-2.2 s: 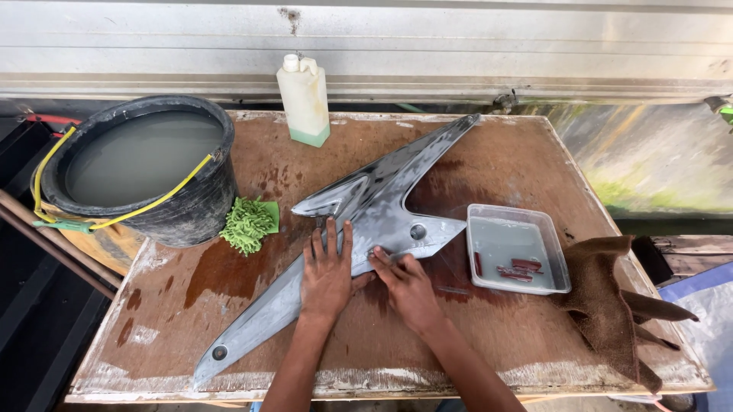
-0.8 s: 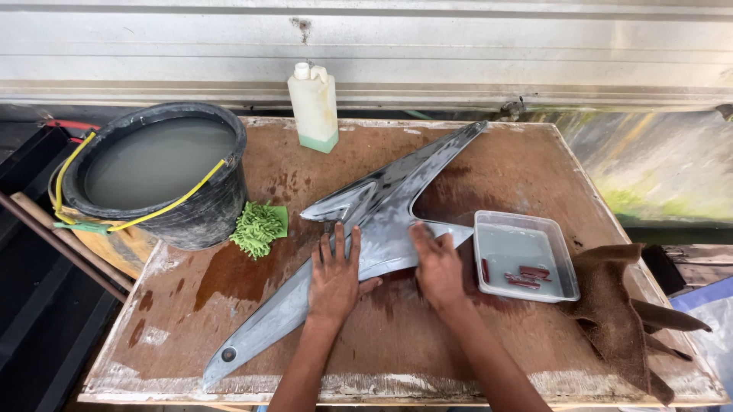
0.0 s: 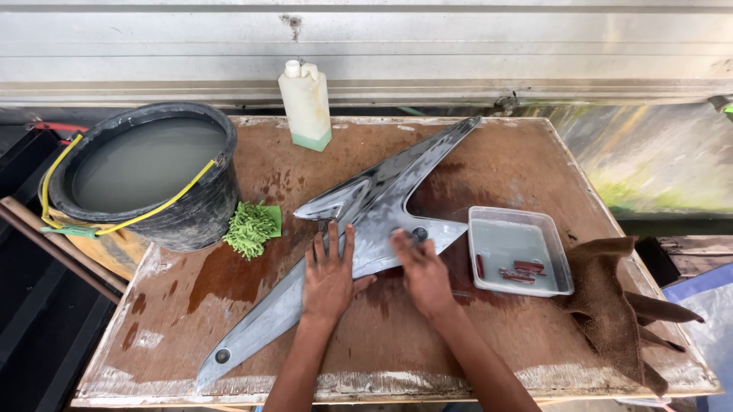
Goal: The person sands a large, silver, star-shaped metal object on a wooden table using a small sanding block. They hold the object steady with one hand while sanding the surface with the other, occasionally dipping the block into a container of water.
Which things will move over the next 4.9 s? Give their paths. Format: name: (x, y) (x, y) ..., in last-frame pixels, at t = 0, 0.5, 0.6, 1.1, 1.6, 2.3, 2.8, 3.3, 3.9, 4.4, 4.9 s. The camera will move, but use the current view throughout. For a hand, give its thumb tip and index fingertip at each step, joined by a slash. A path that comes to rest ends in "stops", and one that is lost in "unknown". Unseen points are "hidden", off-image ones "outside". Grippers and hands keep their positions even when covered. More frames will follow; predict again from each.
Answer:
small sanding block: (397, 235) (389, 246) (402, 235) (408, 243) (426, 245) (417, 237) (429, 252) (413, 242) (424, 256) stops
left hand: (372, 277)/(348, 227) (363, 279)/(343, 226) (358, 278)/(338, 226) (352, 283)/(336, 232) (388, 279)/(354, 213) (370, 251)/(349, 219) (378, 231)/(358, 210) (381, 235)/(363, 204) (380, 237)/(364, 204) (389, 249)/(365, 206) (395, 272)/(372, 211)
right hand: (408, 258)/(391, 237) (402, 266)/(382, 250) (413, 261)/(396, 239) (420, 269)/(401, 246) (433, 276)/(420, 247) (434, 261)/(411, 239) (443, 275)/(422, 259) (429, 268)/(407, 245) (438, 283)/(417, 259) stops

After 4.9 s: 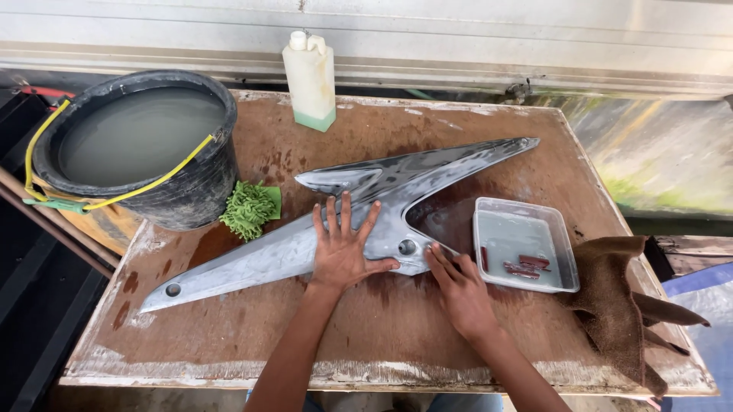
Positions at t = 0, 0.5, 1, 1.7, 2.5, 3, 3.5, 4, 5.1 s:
small sanding block: (433, 248) (420, 238) (418, 234) (439, 250) (429, 245) (412, 260) (440, 241) (419, 249) (439, 226)
right hand: (439, 277)/(425, 250) (427, 267)/(414, 241) (425, 262)/(411, 235) (445, 280)/(431, 254) (433, 276)/(420, 250) (420, 287)/(404, 263) (442, 271)/(433, 241) (427, 281)/(413, 250) (441, 254)/(432, 226)

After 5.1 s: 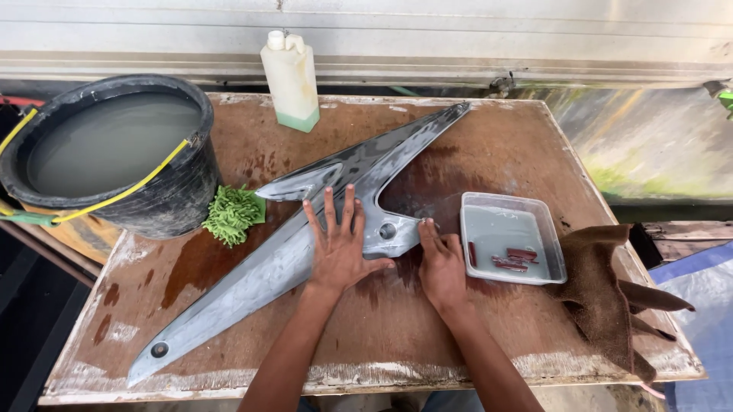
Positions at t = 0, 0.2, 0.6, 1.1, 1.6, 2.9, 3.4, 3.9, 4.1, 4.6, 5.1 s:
small sanding block: (426, 223) (412, 231) (433, 222) (413, 236) (430, 227) (422, 236) (437, 221) (410, 233) (432, 220) (409, 232) (431, 225)
left hand: (395, 265)/(361, 204) (397, 257)/(371, 204) (398, 257)/(380, 199) stops
right hand: (429, 251)/(419, 223) (421, 260)/(407, 234) (434, 252)/(428, 221) (419, 264)/(406, 236) (427, 256)/(419, 227) (421, 267)/(415, 236) (436, 250)/(433, 219) (412, 265)/(404, 234) (433, 251)/(427, 219) (416, 263)/(405, 235) (432, 255)/(425, 224)

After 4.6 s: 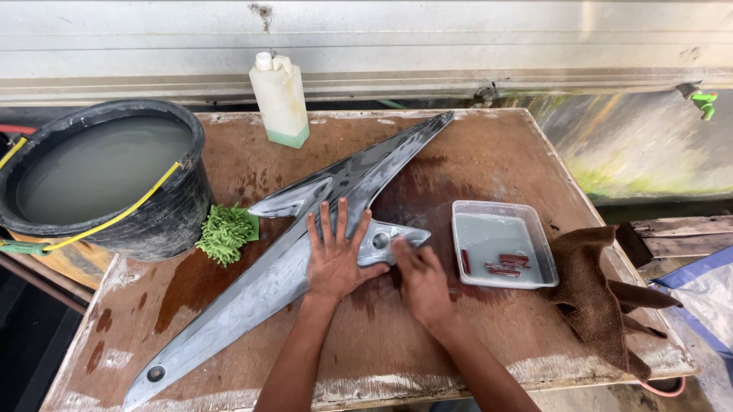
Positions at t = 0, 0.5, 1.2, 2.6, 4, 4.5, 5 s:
small sanding block: (397, 241) (418, 234) (383, 227) (411, 233) (396, 249) (410, 224) (389, 240)
right hand: (406, 272)/(394, 244) (421, 264)/(413, 233) (389, 254)/(375, 229) (415, 261)/(405, 233) (404, 283)/(390, 251) (416, 251)/(406, 225) (397, 266)/(383, 243)

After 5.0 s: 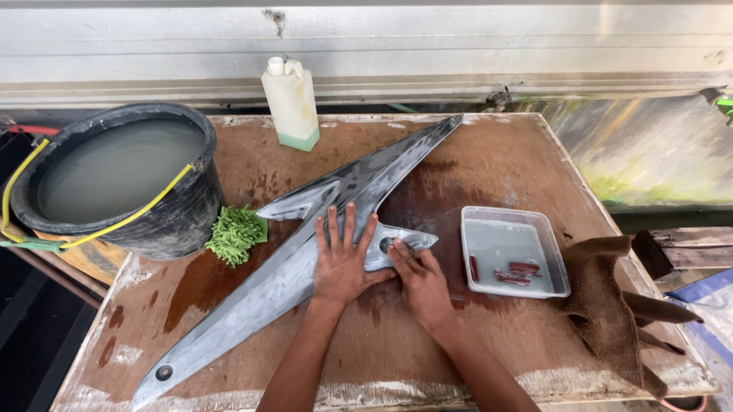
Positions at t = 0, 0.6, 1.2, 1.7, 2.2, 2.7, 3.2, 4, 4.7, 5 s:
small sanding block: (394, 244) (403, 247) (416, 239) (407, 241) (409, 237) (415, 237) (404, 247) (414, 243) (421, 240) (412, 246)
right hand: (402, 270)/(388, 247) (403, 277)/(400, 253) (418, 270)/(408, 241) (415, 268)/(401, 242) (415, 266)/(402, 240) (423, 264)/(410, 238) (418, 280)/(402, 256) (417, 274)/(408, 243) (424, 272)/(418, 243) (414, 278)/(405, 248)

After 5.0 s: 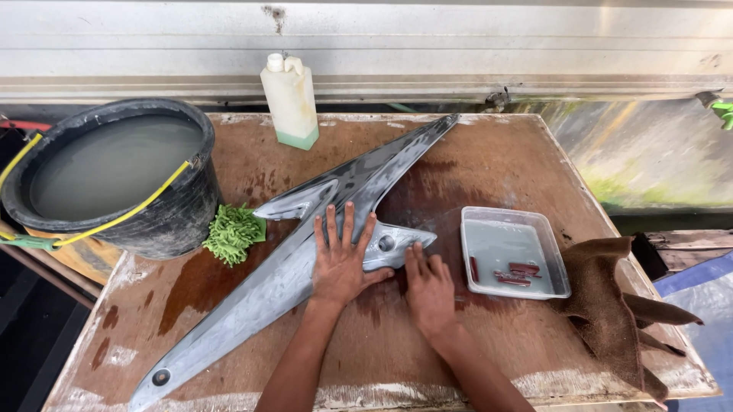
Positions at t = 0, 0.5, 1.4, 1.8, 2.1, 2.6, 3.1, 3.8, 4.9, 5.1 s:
small sanding block: (413, 246) (432, 235) (423, 244) (429, 238) (400, 238) (426, 232) (405, 241) (400, 230) (415, 244) (402, 250)
left hand: (392, 276)/(373, 216) (393, 274)/(375, 216) (396, 275)/(375, 216) (395, 275)/(376, 216) (394, 275)/(375, 215) (395, 275)/(375, 215) (393, 275)/(375, 216) (393, 279)/(374, 218) (372, 280)/(347, 221) (352, 284)/(324, 217)
right hand: (415, 278)/(407, 248) (430, 263)/(426, 236) (425, 277)/(415, 246) (431, 266)/(423, 239) (408, 266)/(396, 240) (428, 259)/(421, 232) (412, 268)/(398, 245) (410, 255)/(395, 230) (425, 270)/(408, 245) (412, 276)/(396, 253)

